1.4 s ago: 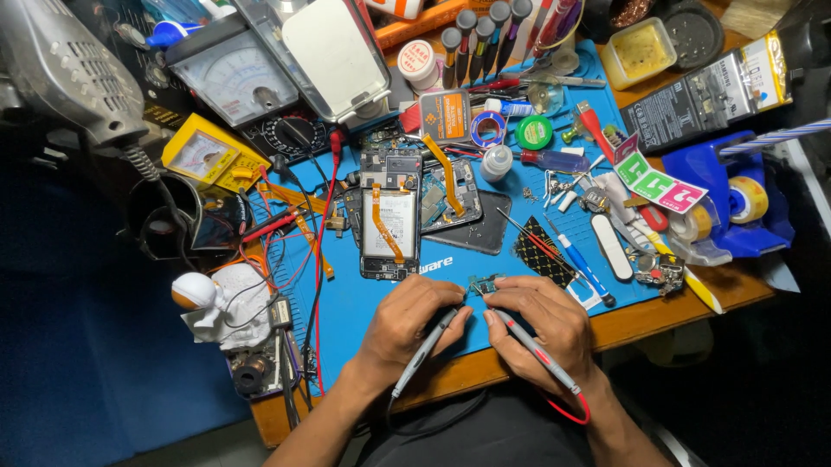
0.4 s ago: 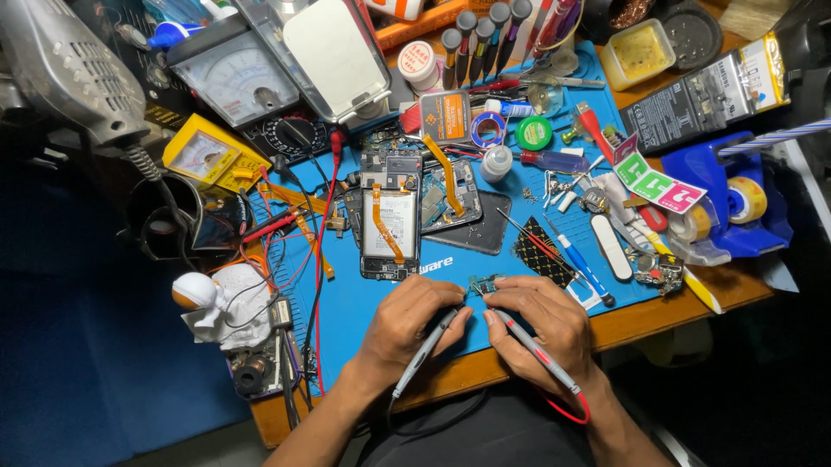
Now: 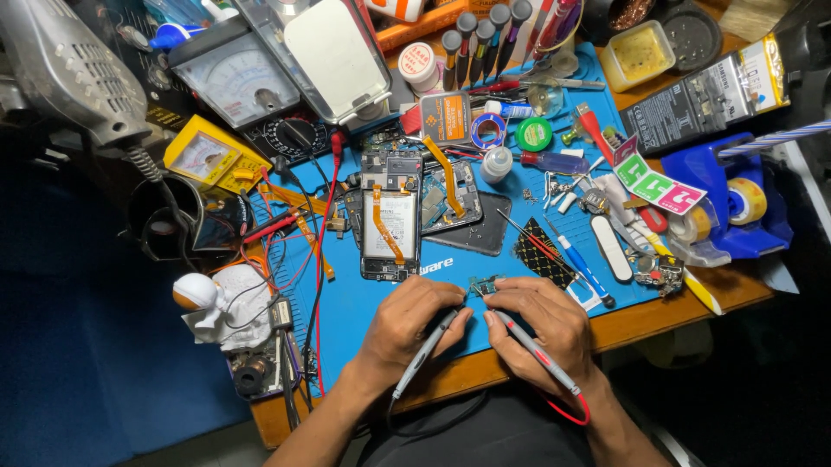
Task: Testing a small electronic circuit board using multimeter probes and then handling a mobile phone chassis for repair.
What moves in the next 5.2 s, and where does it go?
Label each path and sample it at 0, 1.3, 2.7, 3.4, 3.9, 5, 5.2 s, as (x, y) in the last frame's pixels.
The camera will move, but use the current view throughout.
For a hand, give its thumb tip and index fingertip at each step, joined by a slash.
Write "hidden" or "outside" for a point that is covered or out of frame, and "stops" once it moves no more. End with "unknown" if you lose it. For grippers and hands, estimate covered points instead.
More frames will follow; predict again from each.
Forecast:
grey and red multimeter probe: (538, 353) (566, 350) (530, 328) (536, 335) (536, 333) (546, 341) (547, 333)
right hand: (488, 312)/(489, 303) (520, 297)/(517, 294) (505, 292)/(492, 269) (496, 290)/(500, 276) (498, 297)/(499, 277) (515, 292)/(504, 284) (515, 290)/(507, 279)

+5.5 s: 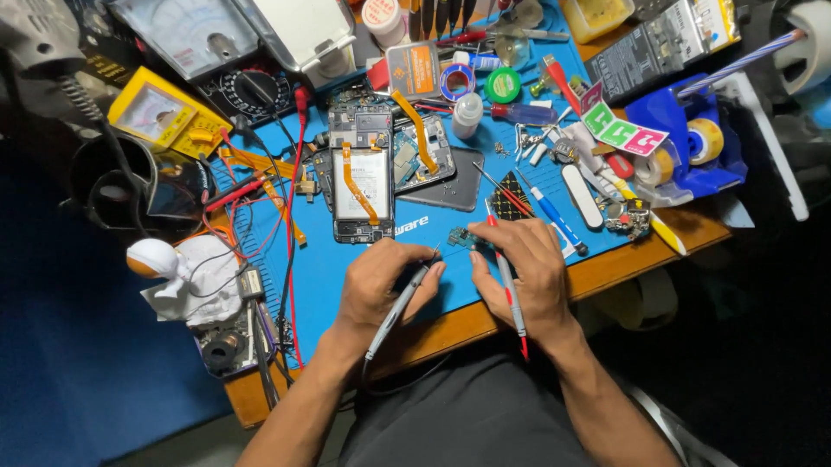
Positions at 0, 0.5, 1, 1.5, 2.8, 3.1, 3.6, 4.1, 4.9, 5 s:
grey and red multimeter probe: (509, 285) (510, 280) (537, 287) (534, 272) (554, 282) (556, 282) (545, 280) (506, 283) stops
left hand: (444, 263)/(439, 254) (445, 257)/(443, 246) (446, 257)/(446, 241) (447, 258)/(449, 245) (462, 269)/(453, 253) (463, 272)/(453, 258) (461, 269)/(454, 256) (444, 259)/(441, 246) (446, 251)/(447, 237) (445, 250)/(448, 237)
right hand: (475, 251)/(468, 228) (479, 240)/(466, 225) (493, 245)/(487, 225) (496, 234)/(499, 213) (515, 238)/(527, 225) (516, 238)/(527, 228) (501, 238)/(514, 217) (470, 242)/(462, 224) stops

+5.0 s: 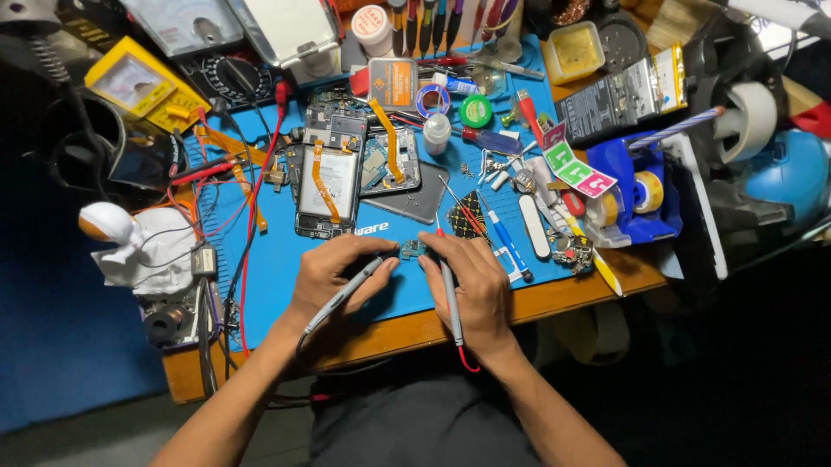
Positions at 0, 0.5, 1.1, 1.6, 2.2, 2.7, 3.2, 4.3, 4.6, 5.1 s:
grey and black multimeter probe: (344, 293) (321, 281) (319, 280) (325, 290) (313, 321) (327, 316) (374, 296) stops
grey and red multimeter probe: (451, 293) (459, 304) (487, 316) (483, 304) (455, 324) (459, 327) (483, 317) (488, 256) stops
left hand: (395, 255)/(399, 243) (385, 256)/(388, 235) (386, 264)/(393, 248) (389, 269)/(393, 255) (390, 296)/(400, 287) (382, 278)/(397, 270) (297, 210)/(288, 181) (319, 216)/(299, 187) (330, 213)/(295, 176) (358, 217)/(303, 152)
right hand: (425, 255)/(418, 236) (433, 253)/(428, 233) (445, 271)/(431, 266) (465, 249)/(461, 234) (419, 292)/(410, 274) (418, 279)/(409, 275) (464, 260)/(455, 255) (532, 229)/(490, 201) (443, 241)/(435, 223) (419, 252)/(420, 235)

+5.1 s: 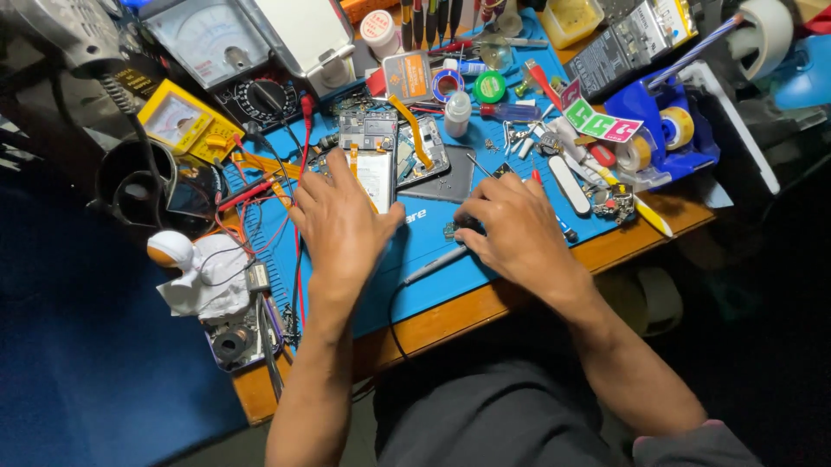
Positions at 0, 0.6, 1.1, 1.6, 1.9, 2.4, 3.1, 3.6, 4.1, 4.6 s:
small teal circuit board: (458, 230) (461, 226) (481, 246) (473, 245) (476, 249) (484, 240) (474, 260) (459, 291) (444, 287) (441, 289)
phone chassis with battery and orange flex cable: (370, 173) (332, 193) (375, 225) (376, 230) (384, 236) (385, 239) (382, 257) (372, 254) (377, 254) (380, 251)
left hand: (394, 213)/(336, 157) (379, 227)/(312, 192) (393, 240)/(356, 218) (417, 259)/(360, 214) (425, 267)/(364, 222) (426, 266)/(369, 222) (403, 287)/(366, 246) (405, 291)/(356, 250) (417, 302)/(363, 245) (426, 304)/(362, 239)
right hand: (460, 232)/(458, 216) (463, 220)/(460, 206) (489, 245)/(493, 226) (477, 256)/(487, 250) (472, 264)/(487, 243) (487, 252)/(492, 232) (485, 271)/(484, 243) (461, 288)/(465, 266) (450, 288)/(459, 268) (447, 289)/(461, 262)

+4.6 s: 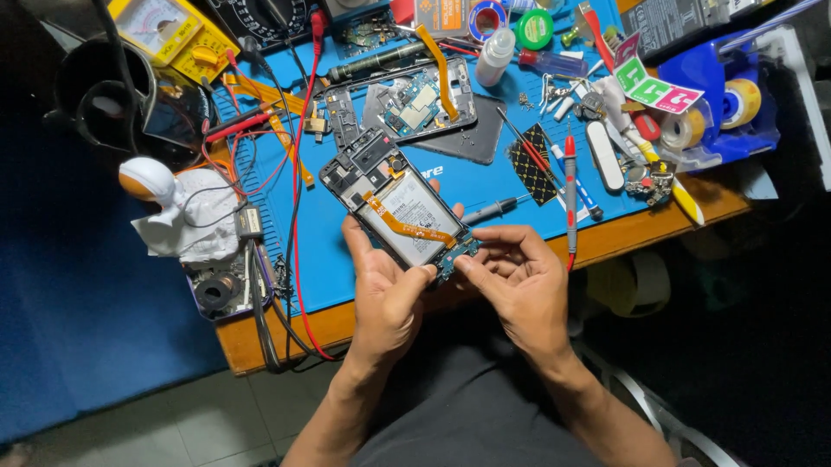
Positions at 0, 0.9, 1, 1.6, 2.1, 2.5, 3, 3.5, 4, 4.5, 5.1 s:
small teal circuit board: (454, 257) (458, 259) (454, 259) (458, 267) (457, 265) (457, 266) (452, 263) (539, 267) (507, 283) (503, 267) (509, 253)
phone chassis with battery and orange flex cable: (396, 209) (401, 210) (397, 210) (405, 214) (402, 214) (401, 214) (393, 215) (473, 308) (500, 341) (508, 325) (506, 309)
left hand: (441, 272)/(376, 193) (461, 273)/(391, 193) (455, 273)/(387, 193) (456, 278)/(390, 194) (455, 276)/(385, 192) (455, 277)/(383, 191) (453, 277)/(379, 196) (397, 279)/(429, 232) (493, 303)/(507, 301) (490, 278)/(502, 279) (486, 267)/(493, 268)
right hand: (461, 257)/(479, 230) (470, 256)/(485, 219) (465, 260)/(478, 223) (477, 245)/(479, 242) (481, 251)/(481, 242) (480, 249)/(476, 238) (471, 255)/(467, 241) (543, 253)/(536, 221) (514, 281)/(500, 260) (508, 266)/(499, 248) (490, 251)/(491, 232)

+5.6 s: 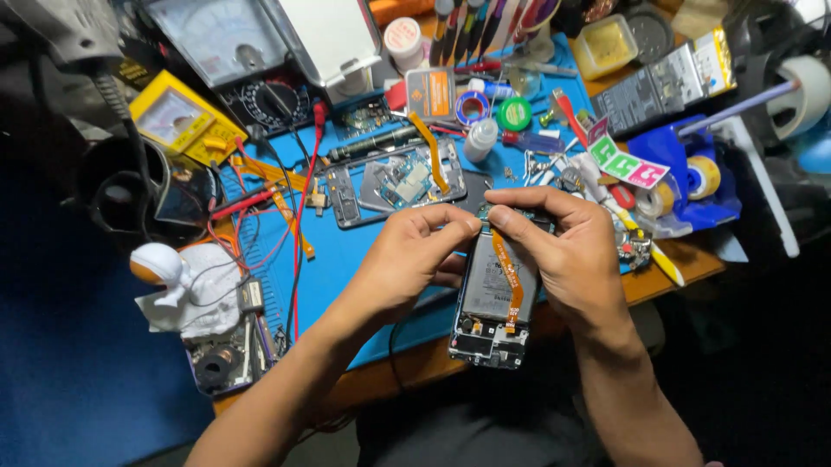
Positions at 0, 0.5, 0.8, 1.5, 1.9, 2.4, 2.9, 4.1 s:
small teal circuit board: (506, 217) (486, 173) (470, 171) (446, 161) (454, 159) (451, 159) (449, 162) (447, 167)
phone chassis with battery and orange flex cable: (500, 288) (486, 231) (468, 225) (453, 211) (459, 210) (455, 211) stops
left hand: (470, 232)/(483, 234) (460, 189)/(469, 187) (443, 187)/(450, 186) (421, 180)/(425, 183) (431, 180)/(436, 177) (429, 181)/(434, 178) (420, 183)/(425, 181) (417, 185)/(421, 182)
right hand: (491, 213)/(491, 198) (470, 163)/(466, 147) (455, 160)/(447, 147) (426, 149)/(420, 137) (444, 145)/(431, 138) (432, 161)/(430, 140) (430, 156)/(421, 140) (427, 163)/(418, 147)

